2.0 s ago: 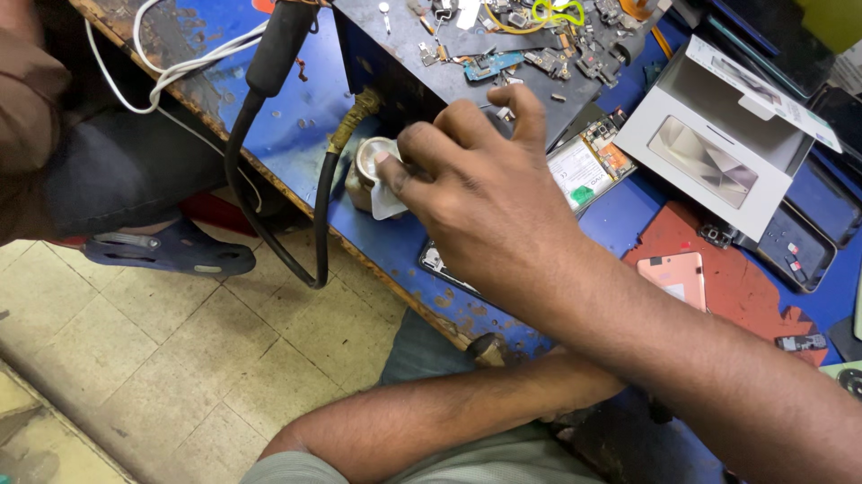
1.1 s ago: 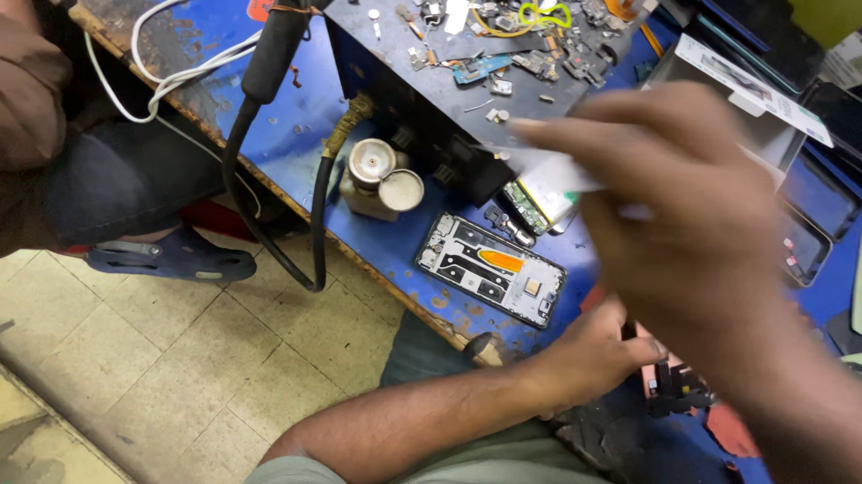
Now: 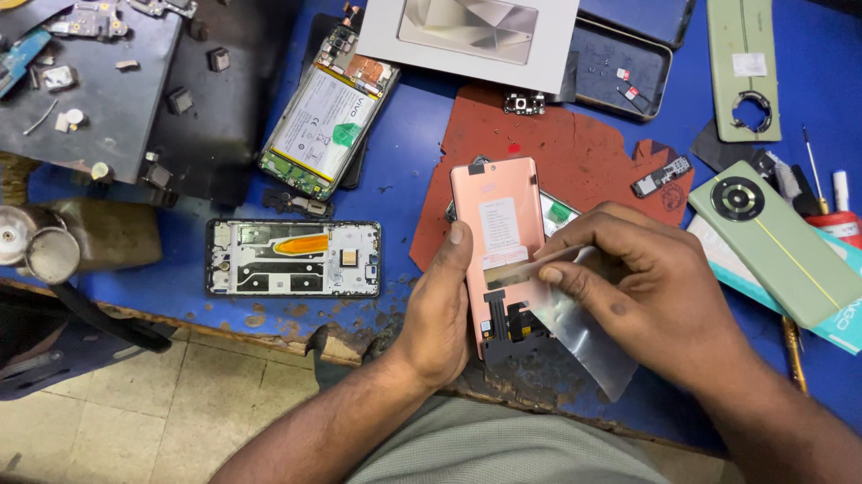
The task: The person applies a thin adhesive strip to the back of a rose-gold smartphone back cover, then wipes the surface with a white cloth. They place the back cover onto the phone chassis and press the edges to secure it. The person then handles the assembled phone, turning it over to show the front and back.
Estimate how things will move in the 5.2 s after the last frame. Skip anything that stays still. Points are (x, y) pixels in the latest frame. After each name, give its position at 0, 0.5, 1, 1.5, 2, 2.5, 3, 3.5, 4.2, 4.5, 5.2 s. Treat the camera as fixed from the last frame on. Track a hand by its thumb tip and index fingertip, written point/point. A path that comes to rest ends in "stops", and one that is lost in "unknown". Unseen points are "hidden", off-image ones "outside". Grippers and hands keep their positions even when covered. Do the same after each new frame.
rose-gold phone panel with black flex cable: (502, 258) (509, 276) (507, 277) (509, 278) (507, 258) (508, 210) (504, 208) (502, 207) (503, 206) (504, 205) (509, 202)
clear plastic sheet: (582, 320) (576, 337) (577, 339) (582, 338) (456, 215) (35, 309) (46, 302) (216, 206) (220, 214) (218, 211) (196, 222)
left hand: (455, 226)/(535, 231) (459, 244)/(535, 241) (460, 248)/(526, 238) (465, 248)/(528, 240) (467, 230)/(544, 234) (480, 233)/(544, 222) (485, 231)/(546, 219) (483, 232)/(543, 218) (486, 236)/(542, 220) (490, 243)/(542, 226) (503, 258)/(544, 237)
right hand: (550, 278)/(547, 259) (541, 289)/(542, 275) (542, 290)/(541, 279) (549, 288)/(542, 277) (414, 220)/(380, 175) (68, 288)/(22, 258) (100, 279)/(6, 259) (117, 267)/(30, 250) (113, 255)/(28, 254) (114, 256)/(21, 256) (89, 260)/outside

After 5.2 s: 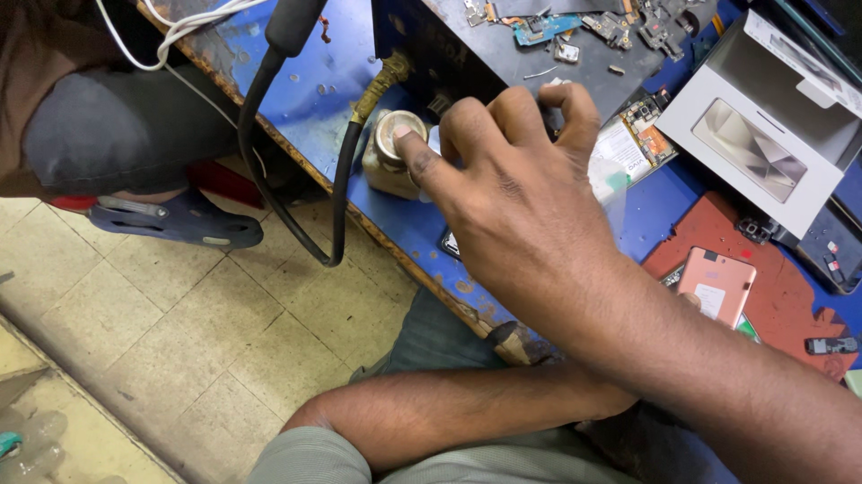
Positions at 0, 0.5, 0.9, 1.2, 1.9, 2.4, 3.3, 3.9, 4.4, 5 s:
rose-gold phone panel with black flex cable: (714, 293) (714, 293) (714, 293) (714, 293) (713, 292) (713, 292) (720, 281) (706, 356) (713, 370) (709, 374)
clear plastic sheet: (607, 192) (610, 191) (610, 191) (611, 190) (611, 192) (395, 168) (457, 139) (839, 456) (770, 472) (768, 464)
left hand: (703, 337)/(717, 336) (701, 343)/(713, 340) (699, 348)/(709, 341) (700, 350)/(709, 343) (698, 354)/(708, 345) (700, 356)/(708, 347) (687, 334)/(705, 327) (681, 298)/(742, 334) (690, 322)/(734, 361) (683, 320)/(732, 364)
right hand: (469, 172)/(408, 135) (473, 167)/(409, 139) (476, 162)/(408, 139) (472, 167)/(406, 136) (470, 169)/(409, 137) (437, 179)/(410, 137) (509, 146)/(478, 99) (846, 392)/(831, 368) (762, 415)/(752, 393) (757, 412)/(753, 393)

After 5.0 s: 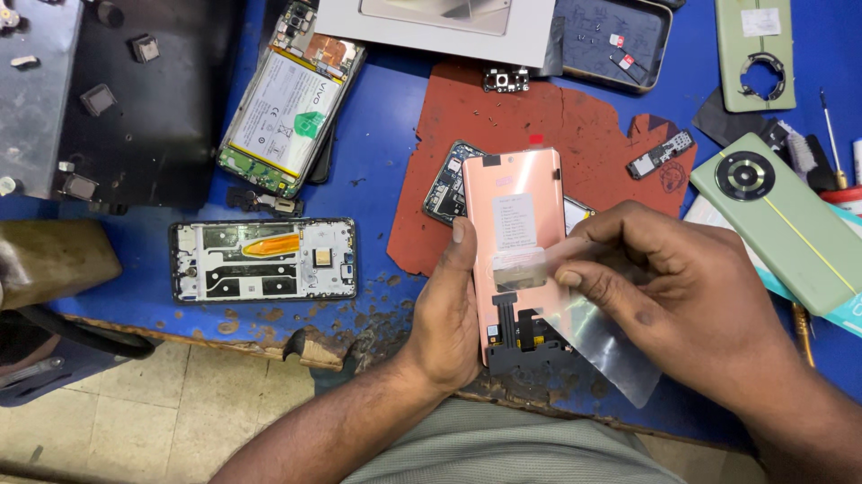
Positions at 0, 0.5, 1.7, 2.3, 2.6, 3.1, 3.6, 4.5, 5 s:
rose-gold phone panel with black flex cable: (519, 258) (523, 260) (526, 265) (531, 273) (526, 271) (520, 271) (533, 280) stops
clear plastic sheet: (597, 327) (601, 333) (598, 341) (601, 348) (596, 346) (594, 353) stops
left hand: (454, 222)/(551, 228) (457, 227)/(554, 231) (460, 228)/(555, 228) (470, 235)/(561, 233) (464, 236)/(555, 234) (462, 240)/(558, 240) (474, 241)/(565, 243) stops
right hand: (569, 276)/(566, 255) (570, 276)/(573, 267) (573, 281)/(573, 277) (573, 285)/(572, 279) (571, 286)/(572, 282) (568, 288)/(568, 287) (573, 291)/(574, 288) stops

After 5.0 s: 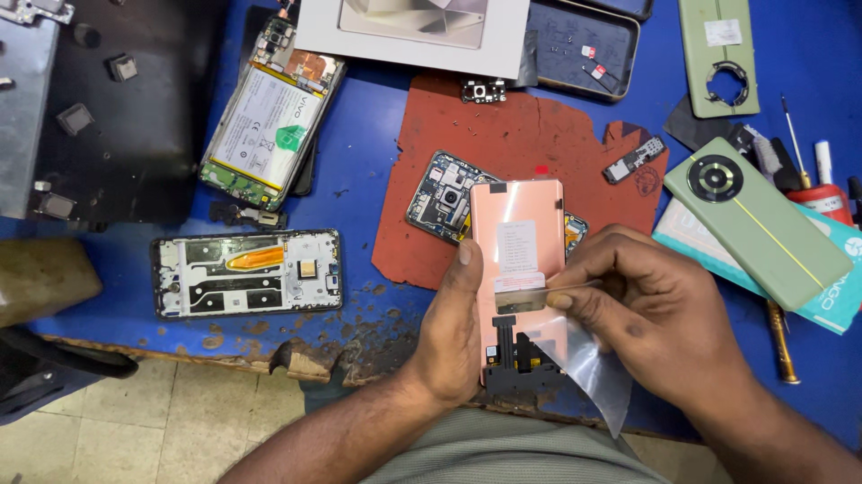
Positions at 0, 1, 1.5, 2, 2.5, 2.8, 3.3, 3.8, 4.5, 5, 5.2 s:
clear plastic sheet: (586, 352) (583, 356) (584, 358) (586, 364) (597, 367) (600, 367) (598, 367) stops
left hand: (458, 245)/(550, 247) (453, 241)/(544, 246) (456, 244)/(543, 241) (456, 244)/(546, 244) (465, 247)/(552, 243) (471, 254)/(545, 236) (475, 254)/(551, 237) (470, 250)/(555, 241) stops
right hand: (561, 295)/(561, 290) (566, 302)/(566, 294) (568, 304)/(570, 297) (568, 309)/(569, 303) stops

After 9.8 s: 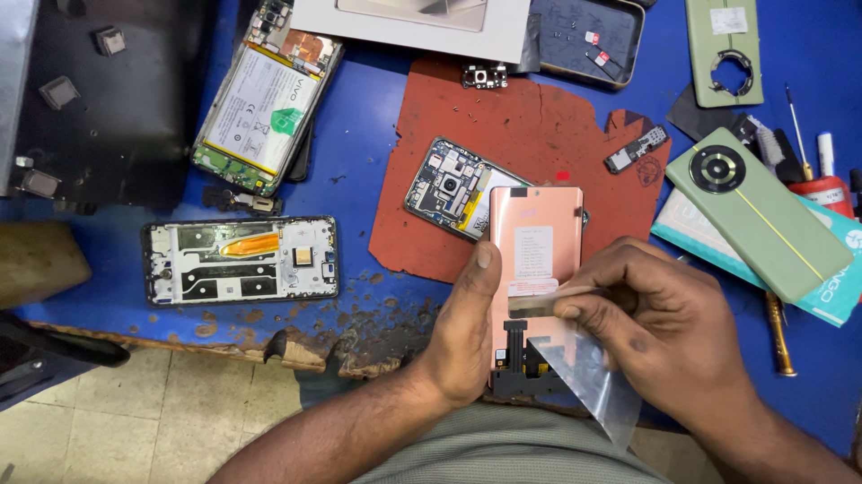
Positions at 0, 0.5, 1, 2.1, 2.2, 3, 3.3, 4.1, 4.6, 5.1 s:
left hand: (478, 245)/(548, 227) (473, 245)/(549, 234) (469, 239)/(556, 242) (474, 243)/(552, 237) (470, 238)/(552, 236) (471, 239)/(557, 242) (476, 244)/(558, 237) stops

